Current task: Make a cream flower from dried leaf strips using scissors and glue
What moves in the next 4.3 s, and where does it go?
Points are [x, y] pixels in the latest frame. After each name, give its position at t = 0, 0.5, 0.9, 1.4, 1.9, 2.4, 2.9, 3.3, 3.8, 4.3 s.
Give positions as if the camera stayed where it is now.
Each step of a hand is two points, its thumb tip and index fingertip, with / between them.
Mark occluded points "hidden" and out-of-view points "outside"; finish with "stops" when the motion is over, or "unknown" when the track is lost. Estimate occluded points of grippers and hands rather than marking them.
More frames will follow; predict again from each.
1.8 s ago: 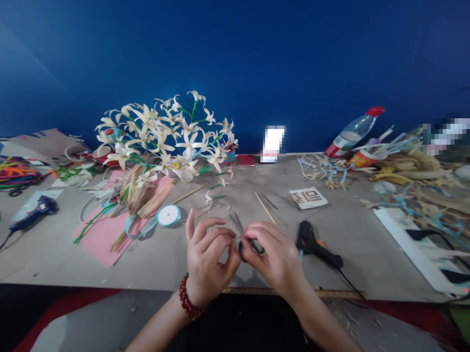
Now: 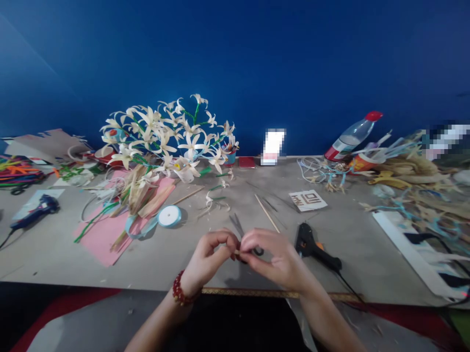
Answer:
small curled cream leaf petal: [239, 251] [241, 248] [240, 252] [242, 249] [240, 248] [241, 247] [241, 249] [238, 246] [241, 245] [247, 225]
left hand: [236, 244]/[234, 257] [241, 246]/[239, 250] [235, 250]/[231, 252] [237, 248]/[234, 251] [238, 246]/[236, 247] [227, 242]/[226, 248] [230, 244]/[228, 249] [239, 249]/[236, 247] [228, 251]/[232, 246] [224, 244]/[221, 248]
right hand: [244, 253]/[243, 256] [243, 242]/[247, 248] [245, 243]/[250, 253] [244, 242]/[249, 252] [242, 241]/[248, 250] [245, 240]/[250, 249] [245, 241]/[250, 250] [243, 239]/[248, 250] [246, 238]/[250, 247] [253, 222]/[252, 230]

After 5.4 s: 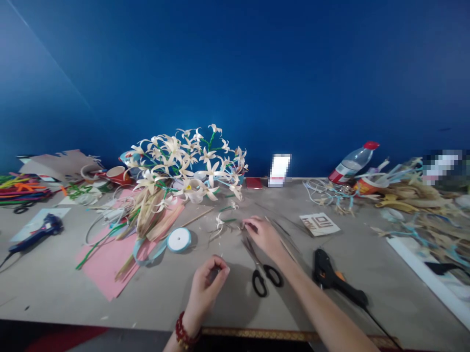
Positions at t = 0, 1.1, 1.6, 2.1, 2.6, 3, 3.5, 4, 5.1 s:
black-handled scissors: [258, 265] [258, 265] [258, 265] [258, 265] [258, 265] [258, 265] [258, 265] [258, 265] [266, 272]
long cream dried leaf strip: [215, 238] [215, 238] [215, 238] [215, 238] [216, 234] [245, 252] [252, 280] [246, 252] [243, 245]
left hand: [226, 266]/[225, 272] [223, 264]/[223, 267] [213, 267]/[224, 265] [208, 246]/[211, 244] [208, 243]/[211, 247] [239, 265]/[234, 255] [239, 280]/[239, 263] [207, 257]/[208, 248] [244, 262]/[242, 269]
right hand: [248, 226]/[243, 225] [279, 289]/[272, 290] [277, 298]/[270, 296] [281, 296]/[274, 294] [280, 293]/[274, 291] [250, 286]/[246, 285] [260, 266]/[263, 269] [269, 261]/[270, 268] [273, 287]/[275, 285]

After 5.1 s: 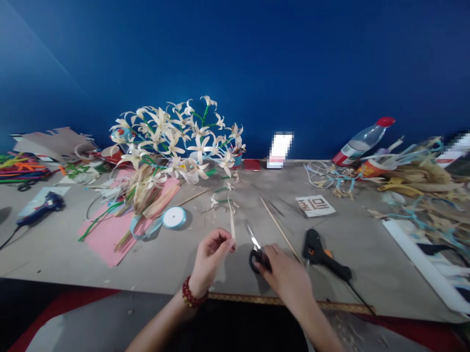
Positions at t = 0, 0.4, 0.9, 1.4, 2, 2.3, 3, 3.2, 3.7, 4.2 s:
black-handled scissors: [256, 248] [262, 258] [250, 267] [249, 267] [240, 266] [228, 265] [238, 239] [245, 239] [260, 234] [247, 264]
long cream dried leaf strip: [232, 223] [232, 225] [233, 228] [234, 229] [225, 231] [211, 231] [224, 256] [228, 255] [233, 242] [226, 234]
left hand: [233, 238]/[231, 244] [231, 241]/[231, 248] [234, 245]/[232, 254] [236, 247]/[233, 254] [227, 248]/[224, 257] [212, 247]/[210, 255] [225, 260]/[220, 264] [223, 244]/[222, 247] [235, 244]/[233, 248] [228, 235]/[225, 242]
right hand: [262, 261]/[264, 260] [272, 270]/[274, 269] [249, 275]/[254, 277] [248, 275]/[251, 278] [240, 275]/[248, 279] [227, 270]/[238, 275] [225, 256]/[234, 244] [232, 257]/[241, 245] [238, 246]/[248, 243] [247, 284]/[249, 277]

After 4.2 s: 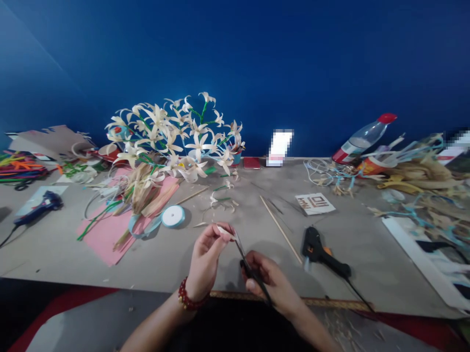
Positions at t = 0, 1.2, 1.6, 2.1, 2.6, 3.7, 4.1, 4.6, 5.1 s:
black-handled scissors: [247, 263] [252, 263] [251, 268] [249, 268] [249, 268] [248, 268] [248, 269] [256, 237] [258, 230]
long cream dried leaf strip: [226, 233] [227, 235] [232, 240] [233, 241] [232, 241] [230, 242] [229, 243] [236, 253] [228, 253]
left hand: [228, 234]/[224, 241] [230, 238]/[230, 246] [234, 243]/[234, 256] [235, 245]/[234, 258] [234, 245]/[232, 258] [232, 245]/[227, 257] [232, 245]/[227, 257] [234, 257]/[232, 265] [229, 251]/[229, 258]
right hand: [246, 283]/[249, 276] [247, 274]/[260, 272] [249, 285]/[261, 278] [249, 288]/[259, 280] [246, 287]/[259, 281] [244, 285]/[258, 280] [243, 284]/[260, 279] [241, 259]/[246, 249] [239, 246]/[247, 240]

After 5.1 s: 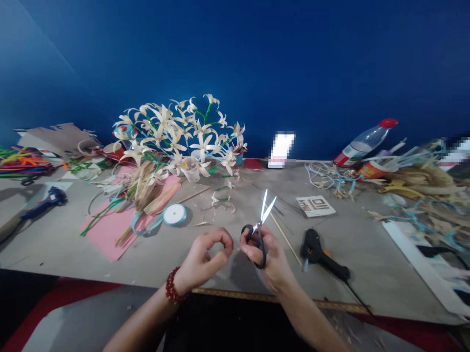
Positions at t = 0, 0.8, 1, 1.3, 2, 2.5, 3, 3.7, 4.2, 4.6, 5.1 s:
black-handled scissors: [258, 229] [254, 264] [250, 265] [248, 264] [249, 265] [251, 267] [251, 267] [264, 237] [262, 238] [248, 263] [250, 263]
long cream dried leaf strip: [228, 250] [225, 233] [229, 235] [229, 236] [229, 237] [230, 238] [230, 237] [236, 242] [239, 250] [234, 240] [233, 238]
left hand: [230, 249]/[229, 255] [225, 233]/[224, 240] [227, 233]/[227, 241] [230, 236]/[230, 245] [230, 236]/[230, 244] [231, 236]/[231, 247] [231, 237]/[231, 245] [234, 243]/[236, 250] [238, 249]/[237, 256] [231, 238]/[231, 246] [230, 237]/[230, 245]
right hand: [240, 245]/[247, 238] [251, 274]/[253, 269] [247, 286]/[253, 276] [246, 282]/[252, 276] [245, 283]/[255, 276] [247, 284]/[260, 277] [247, 284]/[262, 278] [240, 246]/[251, 239] [243, 250]/[250, 245] [245, 278]/[248, 275] [245, 272]/[254, 273]

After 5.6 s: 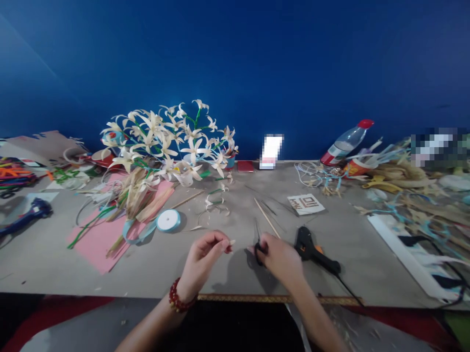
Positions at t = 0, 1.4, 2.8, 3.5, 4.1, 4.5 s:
black-handled scissors: [259, 244] [250, 238] stops
long cream dried leaf strip: [231, 242] [236, 248] [253, 241] [245, 242] [243, 250] [242, 250]
left hand: [227, 240]/[230, 249] [231, 249]/[235, 255] [224, 242]/[230, 245] [233, 245]/[238, 247] [235, 253]/[241, 259] [232, 253]/[237, 260]
right hand: [255, 246]/[264, 253] [242, 249]/[242, 255] [259, 246]/[259, 251] [255, 246]/[256, 250] [252, 248]/[249, 254] [252, 251]/[248, 250]

